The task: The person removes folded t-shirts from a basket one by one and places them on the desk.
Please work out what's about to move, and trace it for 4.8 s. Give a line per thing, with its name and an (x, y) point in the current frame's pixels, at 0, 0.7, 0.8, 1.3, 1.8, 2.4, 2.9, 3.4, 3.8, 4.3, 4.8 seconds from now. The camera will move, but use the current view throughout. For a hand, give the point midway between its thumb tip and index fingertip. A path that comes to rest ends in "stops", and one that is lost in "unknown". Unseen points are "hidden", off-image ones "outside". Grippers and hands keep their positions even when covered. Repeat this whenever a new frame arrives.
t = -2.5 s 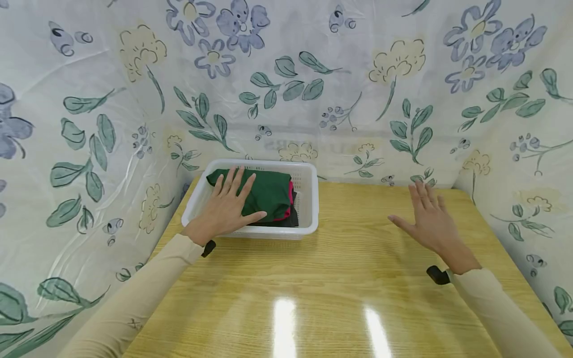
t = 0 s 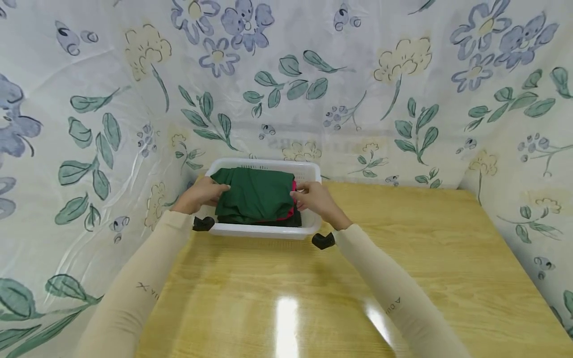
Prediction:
folded dark green t-shirt: (256, 194) (254, 193) (254, 194) (252, 194) (253, 194) (252, 192) (250, 187) (253, 186) (257, 181) (263, 181) (274, 181)
left hand: (213, 188) (215, 191) (213, 190) (218, 191) (216, 185) (223, 185) (217, 176) (218, 173) (221, 169) (229, 170) (238, 171)
right hand: (278, 191) (267, 197) (267, 196) (264, 190) (262, 190) (263, 187) (263, 181) (263, 182) (269, 177) (276, 176) (287, 176)

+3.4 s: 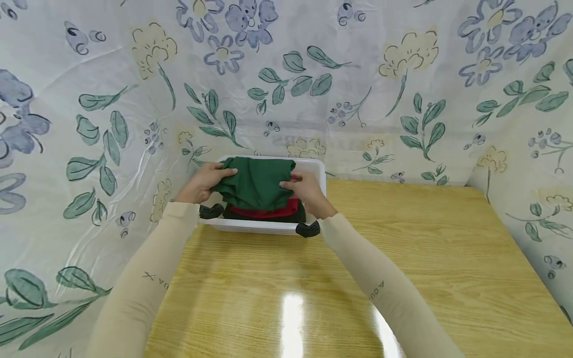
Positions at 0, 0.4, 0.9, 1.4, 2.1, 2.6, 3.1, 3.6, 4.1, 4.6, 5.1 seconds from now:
folded dark green t-shirt: (257, 183) (261, 178) (267, 178) (278, 177) (293, 175) (305, 173) (320, 175) (336, 175) (354, 178) (374, 182) (397, 194)
left hand: (223, 170) (226, 166) (233, 167) (243, 168) (257, 167) (269, 167) (283, 169) (296, 170) (317, 171) (339, 175) (360, 187)
right hand: (267, 179) (273, 173) (280, 173) (292, 173) (307, 172) (321, 170) (335, 173) (350, 176) (369, 180) (388, 184) (409, 197)

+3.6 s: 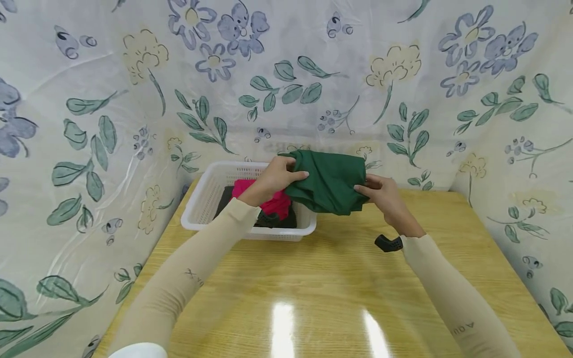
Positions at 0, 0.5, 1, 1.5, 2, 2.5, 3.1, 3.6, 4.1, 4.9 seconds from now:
folded dark green t-shirt: (327, 180) (344, 183) (364, 186) (387, 197) (395, 210) (393, 217) stops
left hand: (287, 175) (308, 176) (329, 180) (350, 192) (360, 206) (357, 208) (352, 219) (348, 221) (354, 222) (354, 218)
right hand: (340, 181) (358, 184) (377, 189) (396, 202) (406, 214) (404, 218) (405, 221) (407, 222) (410, 221) (414, 214)

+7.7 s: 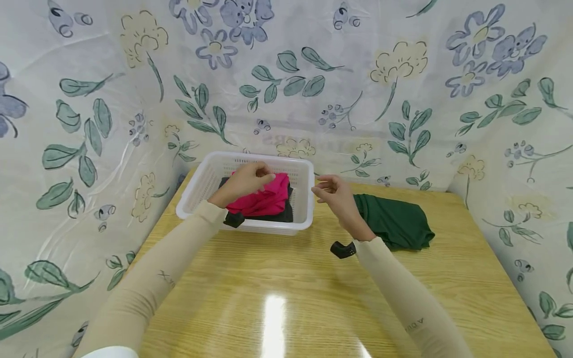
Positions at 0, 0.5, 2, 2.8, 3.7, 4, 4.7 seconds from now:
folded bright pink t-shirt: (260, 198) (260, 198) (255, 193) (253, 192) (252, 187) (252, 186) (260, 183)
left hand: (260, 177) (236, 171) (220, 186) (220, 188) (221, 183) (220, 182) (226, 179)
right hand: (300, 183) (282, 185) (261, 193) (260, 194) (260, 187) (261, 185) (270, 182)

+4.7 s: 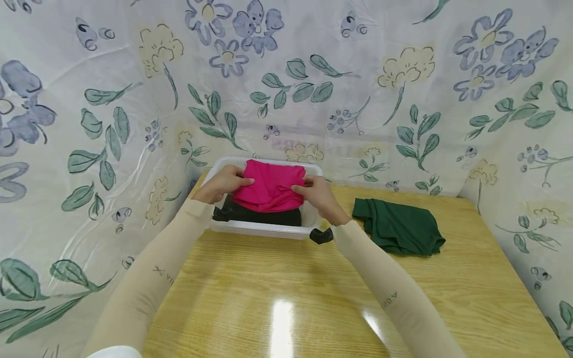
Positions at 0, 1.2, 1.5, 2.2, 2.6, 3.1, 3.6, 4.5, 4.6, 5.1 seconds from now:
folded bright pink t-shirt: (270, 186) (292, 185) (298, 184) (313, 186) (324, 186) (338, 188) (354, 190) (380, 194) (383, 195) (396, 199)
left hand: (236, 182) (257, 181) (264, 181) (280, 182) (289, 182) (303, 185) (316, 188) (342, 189) (346, 188) (359, 192)
right hand: (279, 185) (302, 184) (308, 184) (323, 186) (334, 186) (348, 189) (362, 192) (387, 196) (391, 197) (407, 199)

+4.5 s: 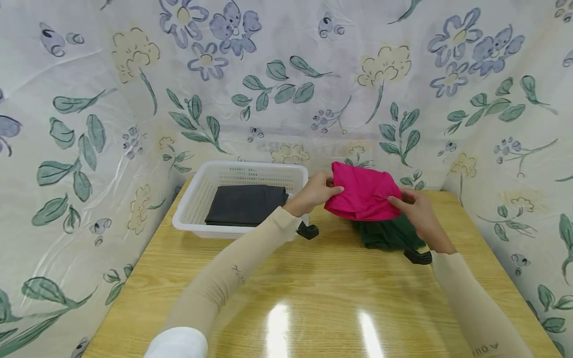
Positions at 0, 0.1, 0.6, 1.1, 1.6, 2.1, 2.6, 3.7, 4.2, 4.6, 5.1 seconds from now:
folded bright pink t-shirt: (364, 192) (367, 193) (380, 196) (392, 204) (393, 209) (391, 213) (390, 214) (389, 215) (389, 212) (380, 218) (372, 259)
left hand: (327, 188) (331, 188) (345, 191) (355, 200) (358, 206) (351, 211) (351, 215) (342, 212) (347, 208) (340, 216) (326, 255)
right hand: (372, 194) (375, 194) (391, 195) (400, 203) (401, 208) (400, 214) (399, 216) (399, 214) (395, 207) (387, 213) (384, 254)

